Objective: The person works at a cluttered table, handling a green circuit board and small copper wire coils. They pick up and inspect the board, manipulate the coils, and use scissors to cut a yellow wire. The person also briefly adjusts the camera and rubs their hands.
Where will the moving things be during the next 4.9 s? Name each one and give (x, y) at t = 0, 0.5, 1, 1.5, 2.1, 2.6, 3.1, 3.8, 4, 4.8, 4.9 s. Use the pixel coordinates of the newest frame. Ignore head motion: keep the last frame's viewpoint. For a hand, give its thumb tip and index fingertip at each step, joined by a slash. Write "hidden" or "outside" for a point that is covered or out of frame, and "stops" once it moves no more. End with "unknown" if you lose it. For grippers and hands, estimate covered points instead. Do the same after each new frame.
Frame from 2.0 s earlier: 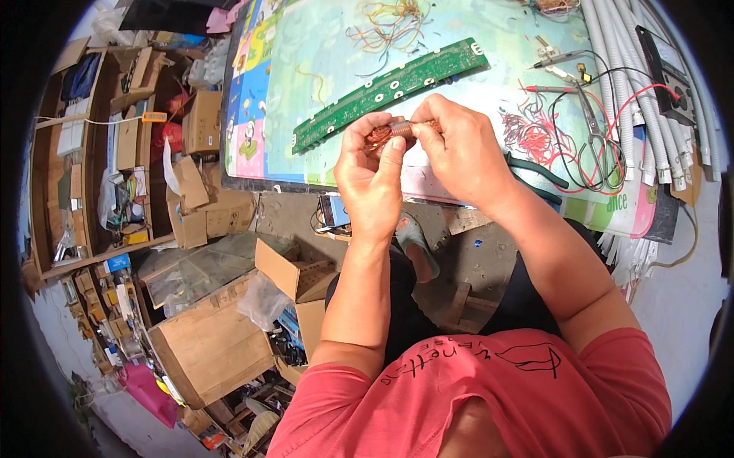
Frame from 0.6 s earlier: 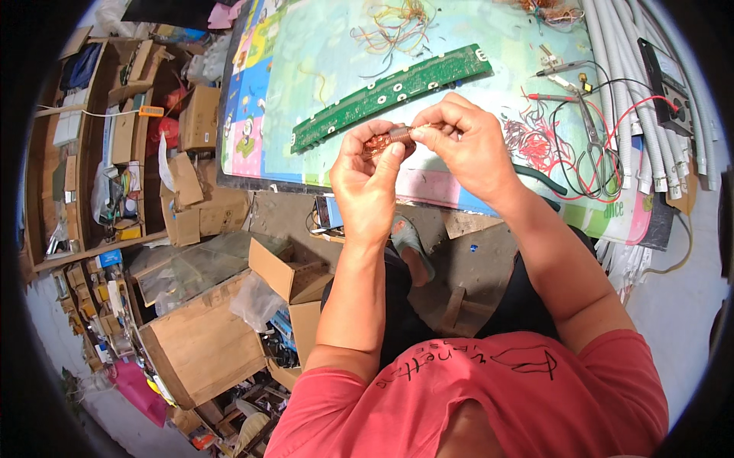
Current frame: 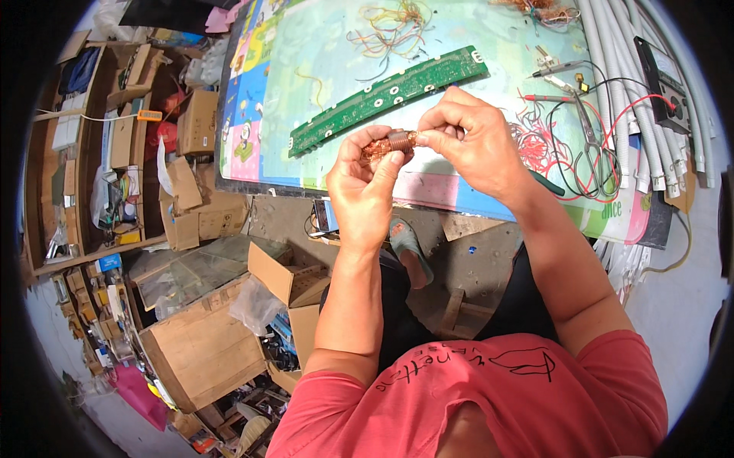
small copper wire coil: (390, 143) (387, 147) (385, 148) (391, 146) (370, 168) (461, 71) (483, 28) stops
long green circuit board: (383, 96) (383, 96) (383, 96) (383, 96) (383, 96) (383, 96) (383, 96) (381, 101) (384, 101) (368, 99) (365, 94)
left hand: (401, 152)/(387, 130) (402, 153)/(390, 132) (369, 143)/(363, 122) (374, 134)/(376, 115) (351, 145)/(361, 145) (331, 133)/(342, 125) (316, 144)/(330, 137) (407, 166)/(411, 162) (406, 164)/(408, 161) (310, 144)/(311, 138) (289, 148)/(294, 143)
right hand: (423, 139)/(427, 133) (415, 143)/(418, 139) (390, 149)/(396, 129) (400, 152)/(408, 169) (369, 181)/(384, 172) (464, 83)/(463, 93) (524, 44)/(524, 54) (429, 101)/(417, 85) (429, 93)/(412, 80) (430, 103)/(432, 107) (428, 112)/(427, 116)

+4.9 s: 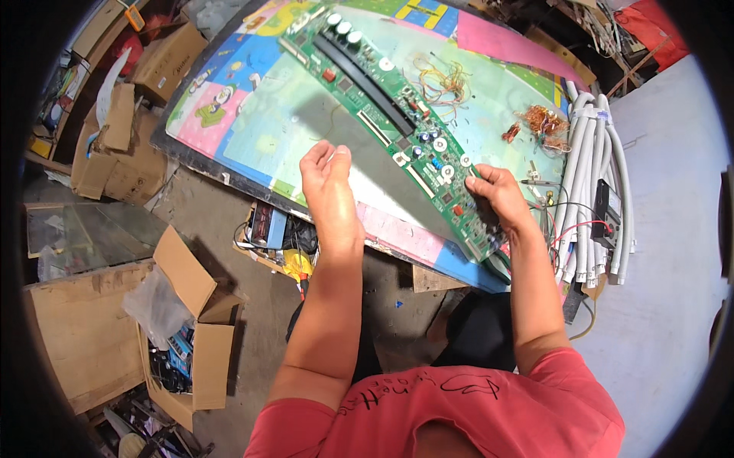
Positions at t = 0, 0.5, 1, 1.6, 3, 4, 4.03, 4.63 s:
long green circuit board: (407, 134) (413, 144) (411, 145) (410, 146) (415, 146) (414, 155) stops
left hand: (345, 145)/(334, 141) (400, 149)/(393, 127) (395, 144)/(393, 122) (397, 141)/(396, 126) (403, 140)/(401, 128) (382, 136)/(386, 133) (383, 136)/(386, 133) (385, 133)/(391, 128)
right hand: (468, 181)/(461, 183) (464, 206)/(455, 202) (467, 200)/(457, 196) (464, 201)/(455, 195) (468, 200)/(459, 197) stops

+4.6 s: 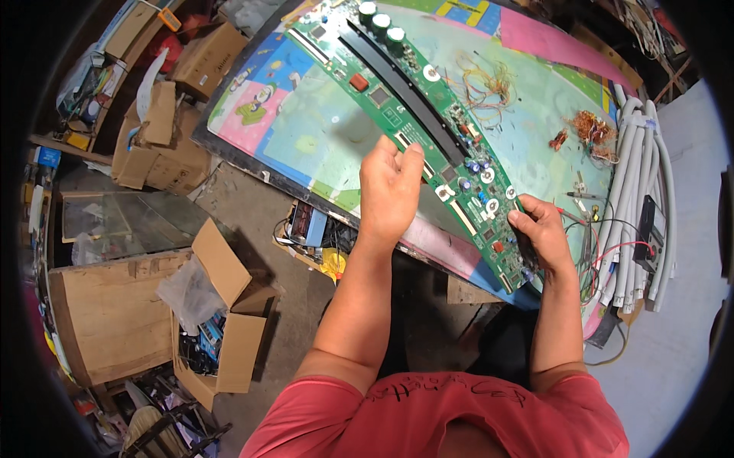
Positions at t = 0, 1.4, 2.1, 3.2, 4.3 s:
long green circuit board: (458, 161) (441, 178) (439, 177) (419, 161) (416, 169)
left hand: (418, 142)/(425, 136) (350, 126)/(344, 136) (370, 123)/(337, 132) (334, 119)/(348, 128) (349, 127)/(343, 130)
right hand: (511, 217)/(503, 212) (512, 218)/(509, 219) (514, 216)/(514, 213) (520, 206)/(518, 201) (513, 209)/(511, 204)

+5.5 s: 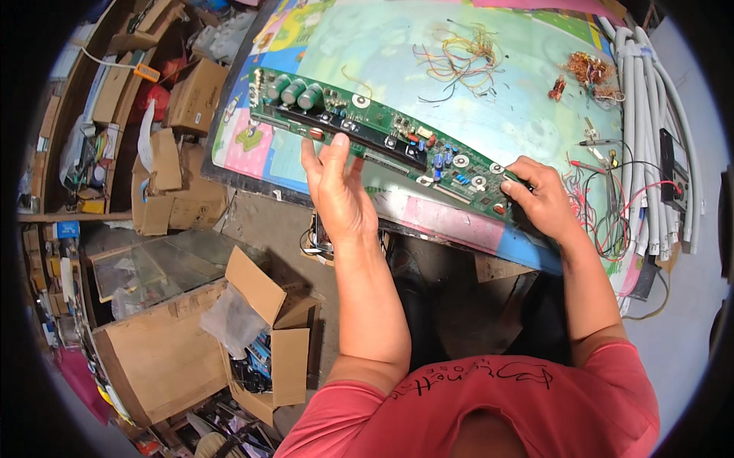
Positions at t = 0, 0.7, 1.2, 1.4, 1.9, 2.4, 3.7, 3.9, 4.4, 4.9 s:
long green circuit board: (411, 157) (417, 150) (418, 149) (417, 149) (417, 149) (416, 149) (411, 159) (416, 161) (396, 160) (388, 156)
left hand: (342, 138)/(312, 130) (419, 145)/(409, 122) (410, 150)/(407, 130) (410, 151)/(404, 129) (412, 151)/(403, 123) (410, 153)/(403, 130) (390, 140)/(378, 125) (397, 139)/(390, 128) (358, 137)/(351, 130) (342, 139)/(339, 133)
right hand: (508, 186)/(507, 180) (505, 193)/(500, 192) (508, 190)/(504, 187) (509, 191)/(505, 187) (507, 193)/(500, 187) (507, 191)/(500, 183) (495, 196)/(480, 168) (484, 209)/(465, 178) (514, 171)/(502, 157) (520, 170)/(508, 154)

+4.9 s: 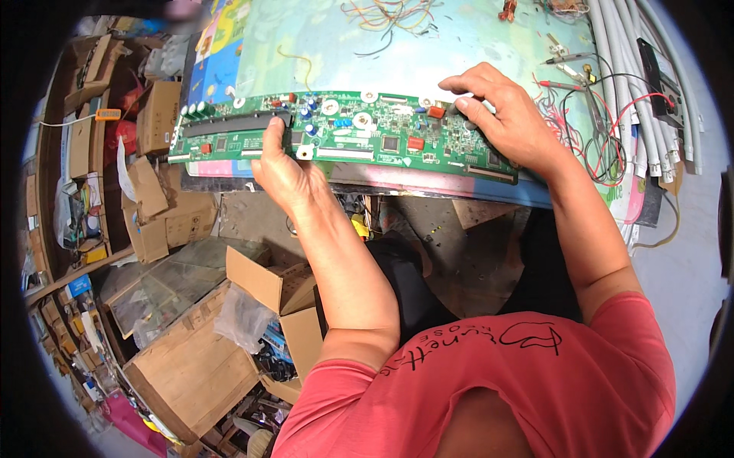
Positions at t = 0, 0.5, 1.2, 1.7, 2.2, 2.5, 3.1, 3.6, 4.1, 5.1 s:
long green circuit board: (319, 124) (313, 126) (319, 128) (316, 129) (314, 131) (312, 131) (306, 131) stops
left hand: (275, 120)/(272, 116) (263, 125)/(262, 120) (253, 132)/(258, 127) (253, 134)/(256, 130) (249, 134)/(255, 130) (249, 137)/(252, 132) (240, 137)/(242, 126) (234, 141)/(232, 130) (236, 142)/(231, 126) (247, 134)/(243, 120)
right hand: (468, 101)/(452, 87) (469, 92)/(457, 89) (478, 85)/(461, 86) (477, 86)/(461, 87) (475, 87)/(459, 86) (475, 85)/(457, 88) (482, 92)/(459, 87) (484, 97)/(460, 87) (477, 98)/(460, 91) (470, 112)/(459, 112)

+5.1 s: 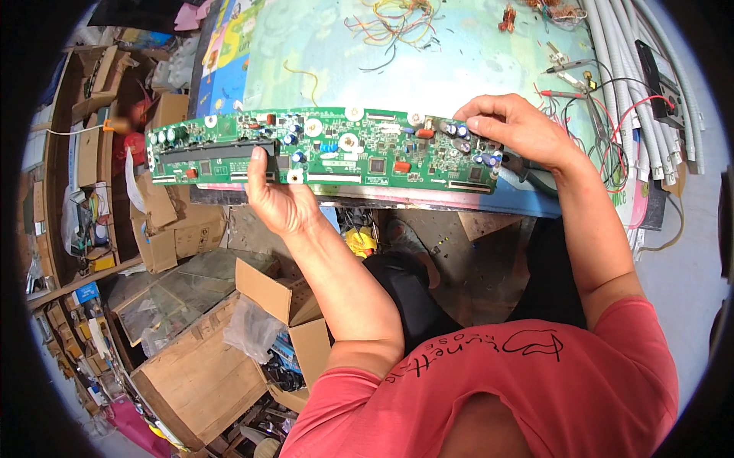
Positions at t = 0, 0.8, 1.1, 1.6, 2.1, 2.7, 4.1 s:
long green circuit board: (310, 144) (328, 139) (340, 137) (359, 134) (386, 136) (395, 136) (406, 135)
left hand: (255, 152)/(251, 138) (281, 138)/(271, 119) (294, 134)/(282, 116) (326, 125)/(314, 102) (365, 120)/(355, 98) (381, 126)/(375, 98) (401, 138)/(399, 104)
right hand: (471, 126)/(461, 126) (463, 126)/(455, 125) (458, 136)/(449, 131) (453, 154)/(443, 140) (445, 158)/(436, 143) (445, 163)/(432, 146) (448, 135)/(454, 146)

